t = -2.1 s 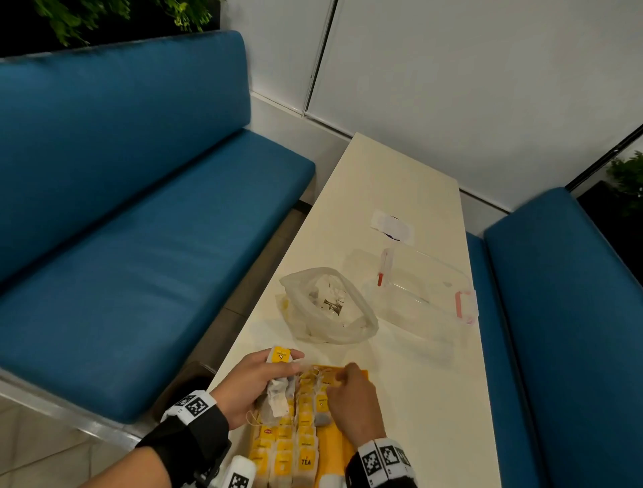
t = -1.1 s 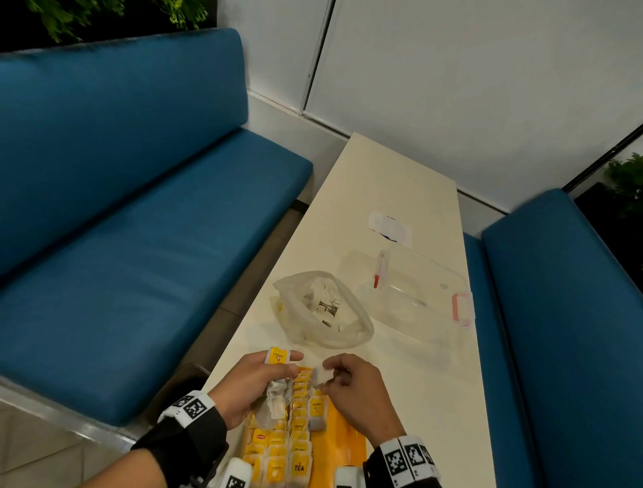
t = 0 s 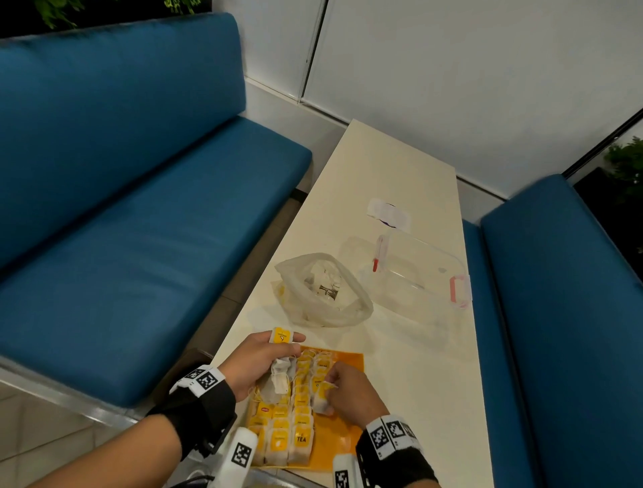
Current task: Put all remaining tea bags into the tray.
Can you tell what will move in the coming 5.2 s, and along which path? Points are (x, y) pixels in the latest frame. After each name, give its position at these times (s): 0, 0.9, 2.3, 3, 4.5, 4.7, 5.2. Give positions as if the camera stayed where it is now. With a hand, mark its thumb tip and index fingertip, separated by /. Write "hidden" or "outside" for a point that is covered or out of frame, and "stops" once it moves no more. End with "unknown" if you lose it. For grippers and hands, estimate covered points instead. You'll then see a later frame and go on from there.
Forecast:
bunch of tea bags: (280, 375) (280, 375) (275, 395) (280, 393) (277, 384) stops
yellow-tagged tea bag: (282, 338) (282, 339) (302, 350) (309, 366) (305, 443) (306, 443) (299, 449)
left hand: (299, 347)/(306, 339) (298, 347)/(305, 340) (306, 371)/(311, 361) (313, 385)/(319, 361) (301, 362)/(302, 352) stops
right hand: (335, 388)/(327, 381) (320, 406)/(323, 396) (311, 346)/(315, 344) (312, 365)/(313, 365) (310, 455)/(309, 440) (304, 461)/(312, 438) (289, 468)/(307, 422)

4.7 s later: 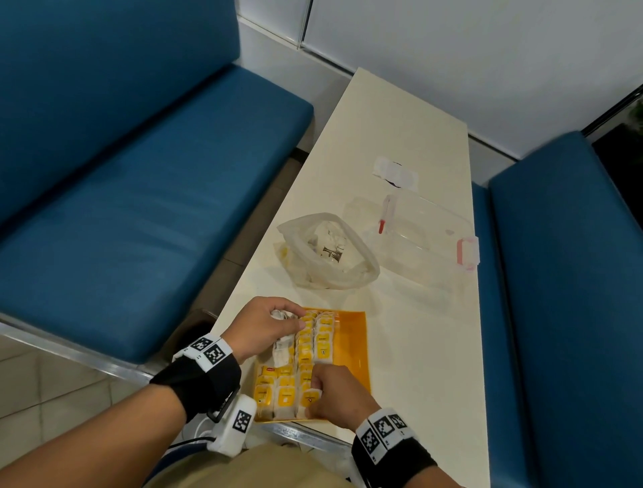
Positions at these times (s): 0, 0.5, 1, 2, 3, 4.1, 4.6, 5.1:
bunch of tea bags: (282, 346) (283, 347) (288, 338) (298, 318) (286, 315) (290, 316) (293, 325) (292, 328)
yellow-tagged tea bag: hidden hidden (296, 332) (328, 311) (323, 375) hidden (322, 370) (322, 370)
yellow-tagged tea bag: hidden hidden hidden hidden hidden (289, 332) (310, 312) (319, 301)
left hand: (305, 323)/(306, 315) (306, 323)/(306, 316) (311, 304)/(313, 305) (328, 321)/(323, 321) (309, 312)/(308, 309) (296, 282)/(315, 302) (304, 298)/(318, 307) (310, 301)/(314, 313)
right hand: (310, 413)/(317, 393) (294, 420)/(311, 378) (297, 346)/(299, 335) (333, 313)/(334, 311) (333, 371)/(332, 361) (303, 345)/(291, 338) (319, 310)/(315, 301) (322, 304)/(328, 305)

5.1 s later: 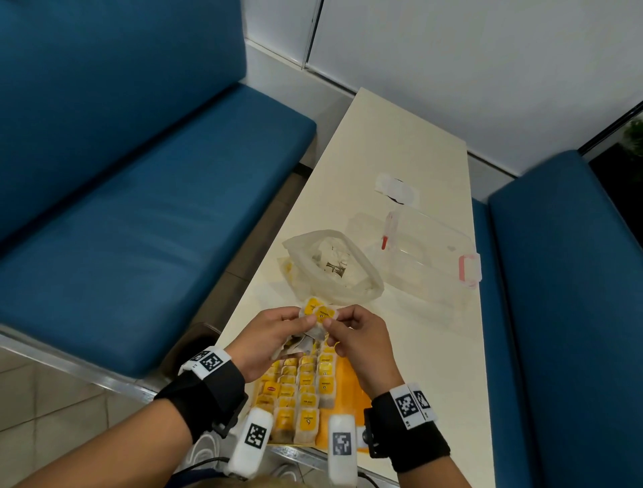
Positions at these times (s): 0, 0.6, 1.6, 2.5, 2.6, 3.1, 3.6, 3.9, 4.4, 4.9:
bunch of tea bags: (296, 344) (288, 340) (290, 343) (305, 356) (306, 356) (294, 326) (293, 328) (292, 329) (294, 331) (293, 335)
yellow-tagged tea bag: (323, 318) (342, 354) (326, 397) (327, 391) (327, 391) (327, 391) hidden hidden hidden hidden
yellow-tagged tea bag: (311, 308) (301, 308) (302, 312) (327, 330) (327, 330) (348, 348) (330, 407) (328, 402) stops
left hand: (315, 317)/(318, 330) (305, 312)/(304, 329) (306, 316)/(305, 331) (323, 341)/(330, 344) (319, 342)/(330, 342) (311, 325)/(318, 320) (308, 327)/(316, 320) (309, 328)/(317, 322) (309, 331)/(317, 327) (298, 294)/(319, 314)
right hand: (327, 321)/(332, 321) (350, 354)/(354, 353) (330, 398)/(332, 388) (331, 326)/(334, 330) (332, 324)/(335, 328) (352, 347)/(357, 350) (335, 402)/(331, 397) (333, 404)/(328, 396) (328, 396)/(329, 386) (332, 352)/(333, 342)

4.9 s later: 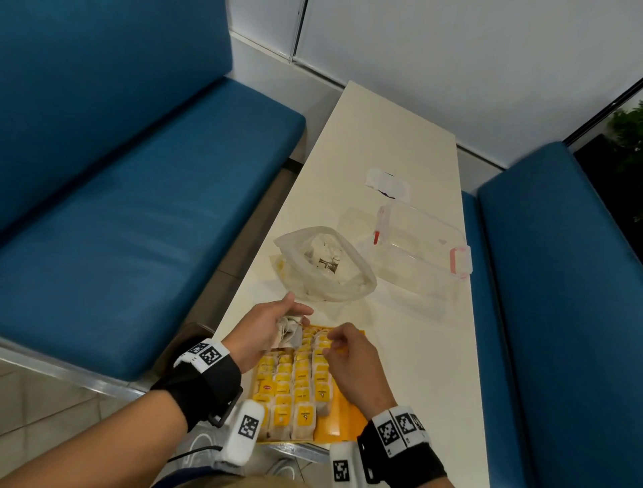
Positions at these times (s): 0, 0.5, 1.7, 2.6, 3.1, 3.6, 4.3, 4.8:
bunch of tea bags: (287, 333) (287, 348) (289, 353) (286, 357) hidden hidden (287, 347) (289, 357)
yellow-tagged tea bag: hidden (305, 335) (319, 330) (330, 395) (323, 409) stops
yellow-tagged tea bag: hidden hidden hidden hidden hidden hidden (300, 352) (320, 339)
left hand: (291, 291)/(313, 311) (297, 306)/(318, 318) (320, 333)/(323, 325) (309, 338)/(298, 310) (307, 338)/(298, 314) (307, 336)/(300, 315) (304, 323)/(316, 327) (319, 335)/(322, 338)
right hand: (327, 349)/(327, 338) (311, 341)/(307, 327) (327, 331)/(326, 327) (342, 391)/(337, 392) (337, 405)/(328, 394) (333, 402)/(327, 390) (296, 361)/(295, 352) (323, 343)/(327, 344)

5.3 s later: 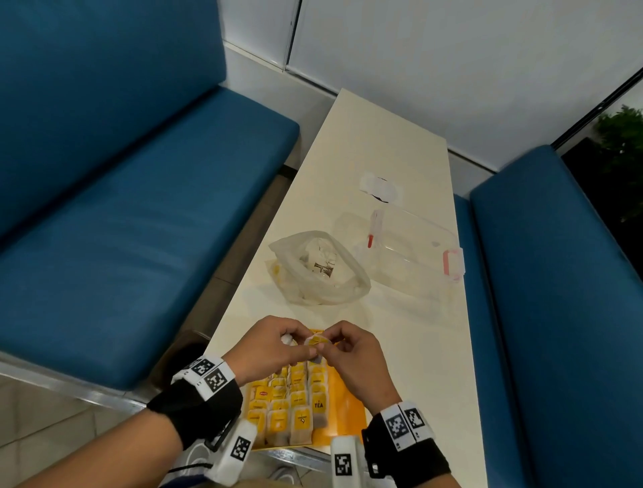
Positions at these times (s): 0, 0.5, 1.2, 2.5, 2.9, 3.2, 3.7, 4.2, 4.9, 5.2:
bunch of tea bags: (288, 341) hidden hidden (279, 350) (272, 355) (285, 351) hidden hidden hidden hidden
yellow-tagged tea bag: (315, 342) (331, 365) (322, 421) (321, 414) (321, 414) (321, 414) (321, 414) hidden hidden hidden
yellow-tagged tea bag: hidden hidden hidden (296, 348) (296, 347) (312, 342) (318, 346) (323, 423) (318, 426) (316, 428)
left hand: (316, 348)/(315, 346) (303, 336)/(298, 307) (300, 342)/(290, 319) (299, 324)/(307, 334) (293, 338)/(309, 335) (305, 352)/(315, 345) (311, 349)/(312, 344) (301, 342)/(298, 316) stops
right hand: (317, 343)/(321, 343) (338, 361)/(341, 361) (334, 410)/(325, 407) (303, 361)/(301, 347) (298, 354)/(290, 350) (318, 341)/(320, 339) (328, 346)/(331, 347) (330, 410)/(322, 411) (324, 432)/(319, 419) (326, 427)/(316, 416)

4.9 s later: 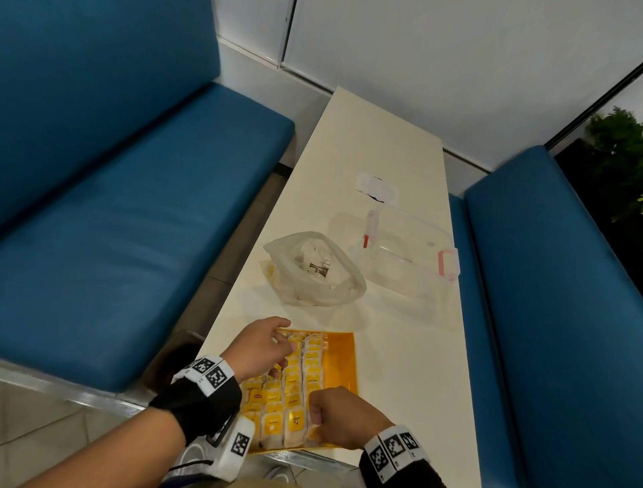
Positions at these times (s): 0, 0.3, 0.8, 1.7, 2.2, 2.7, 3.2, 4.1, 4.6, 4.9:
bunch of tea bags: hidden hidden (268, 357) (276, 350) (281, 339) (266, 319) hidden hidden hidden (260, 314)
yellow-tagged tea bag: hidden hidden hidden (303, 339) (307, 338) (333, 356) (330, 355) (330, 342) stops
left hand: (294, 344)/(290, 321) (293, 344)/(290, 321) (292, 315)/(295, 329) (299, 333)/(310, 325) (308, 346)/(309, 342) (286, 322)/(288, 315) (266, 324)/(271, 325) (266, 325)/(271, 326) (262, 296)/(264, 307) (260, 288)/(277, 300)
right hand: (319, 434)/(314, 422) (322, 429)/(311, 419) (313, 423)/(311, 403) (310, 333)/(308, 328) (319, 336)/(314, 329) (346, 346)/(336, 345) (338, 346)/(334, 347) (334, 338)/(343, 339) (329, 342)/(345, 340) (340, 342)/(346, 335)

